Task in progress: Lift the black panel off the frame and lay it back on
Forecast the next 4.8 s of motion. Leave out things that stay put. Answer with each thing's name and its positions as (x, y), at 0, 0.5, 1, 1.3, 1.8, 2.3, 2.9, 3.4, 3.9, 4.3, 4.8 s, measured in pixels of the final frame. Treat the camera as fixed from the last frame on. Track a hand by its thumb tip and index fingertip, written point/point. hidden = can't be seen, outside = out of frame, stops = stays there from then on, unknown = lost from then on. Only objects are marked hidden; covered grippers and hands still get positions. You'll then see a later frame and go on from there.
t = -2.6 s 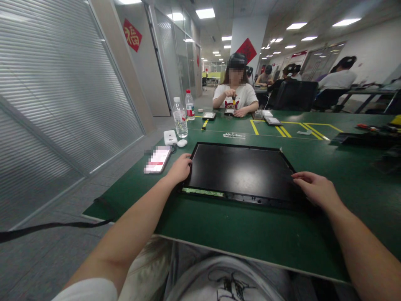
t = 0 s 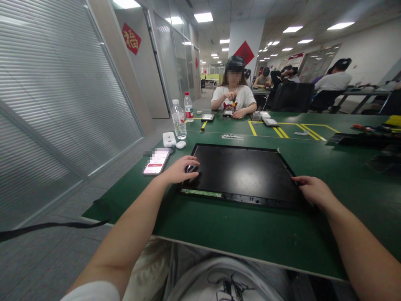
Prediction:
black flat panel: (239, 171) (238, 171) (238, 168) (238, 167) (238, 166) (238, 167) (238, 167) (239, 166) (238, 167) (239, 165) (240, 159)
left hand: (198, 174)/(199, 167) (188, 169)/(189, 167) (187, 163)/(193, 163) (193, 162)/(193, 158) (193, 159)/(190, 155) (199, 164)/(192, 152) (199, 167)/(197, 155) (199, 166)/(197, 155) (200, 167)/(197, 156) (199, 165)/(197, 153) (199, 161)/(199, 146)
right hand: (300, 190)/(289, 180) (299, 190)/(289, 180) (299, 188)/(289, 181) (299, 188)/(290, 180) (299, 188)/(290, 180) (301, 189)/(291, 181) (300, 189)/(291, 181) (300, 189)/(291, 181) (300, 188)/(291, 181) (300, 189)/(291, 181) (295, 177)/(295, 176)

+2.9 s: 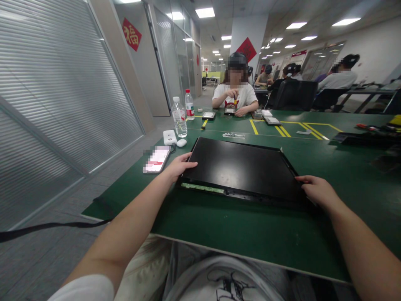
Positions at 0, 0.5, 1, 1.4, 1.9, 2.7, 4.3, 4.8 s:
black flat panel: (239, 166) (240, 165) (240, 166) (240, 164) (242, 158) (257, 158) hidden hidden
left hand: (200, 165)/(197, 153) (200, 165)/(198, 154) (201, 166)/(198, 154) (199, 163)/(198, 152) (200, 160)/(200, 144) (197, 159)/(199, 146) (202, 173)/(200, 166) (199, 172)/(200, 165)
right hand: (302, 188)/(293, 181) (302, 188)/(292, 181) (302, 188)/(293, 181) (302, 189)/(293, 181) (297, 177)/(296, 175) (324, 165)/(319, 164) unknown

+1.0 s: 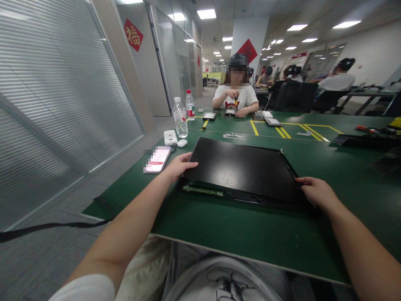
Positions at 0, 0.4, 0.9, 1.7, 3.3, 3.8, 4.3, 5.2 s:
black flat panel: (240, 166) (240, 165) (242, 159) (258, 159) hidden hidden hidden (339, 163)
left hand: (201, 166)/(198, 155) (200, 164)/(198, 152) (200, 160)/(200, 144) (197, 159)/(200, 146) (202, 174)/(201, 167) stops
right hand: (302, 190)/(293, 182) (301, 190)/(293, 182) (297, 178)/(296, 177) (324, 166)/(318, 165) unknown

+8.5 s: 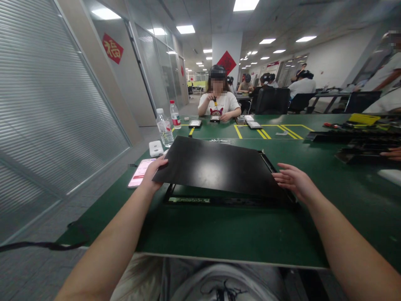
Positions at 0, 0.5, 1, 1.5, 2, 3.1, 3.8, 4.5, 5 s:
black flat panel: (219, 166) (221, 166) (224, 169) (224, 169) (225, 169) (227, 171) stops
left hand: (169, 162)/(174, 151) (176, 164)/(178, 157) (180, 166)/(182, 160) (182, 167)/(183, 160) (183, 168)/(184, 161) (183, 168)/(185, 161) stops
right hand: (277, 172)/(276, 165) (278, 171)/(276, 165) (281, 168)/(278, 166) (282, 168)/(279, 167) (281, 168)/(278, 167) (276, 173)/(275, 172) stops

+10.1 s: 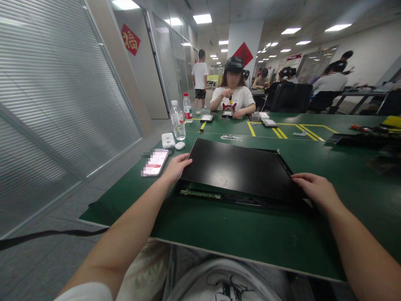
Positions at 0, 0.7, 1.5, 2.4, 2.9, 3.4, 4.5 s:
left hand: (195, 161)/(194, 156) (194, 168)/(191, 164) (193, 168)/(193, 166) (195, 170)/(193, 166) (195, 171)/(192, 166) (195, 171)/(192, 166) (188, 169)/(188, 167)

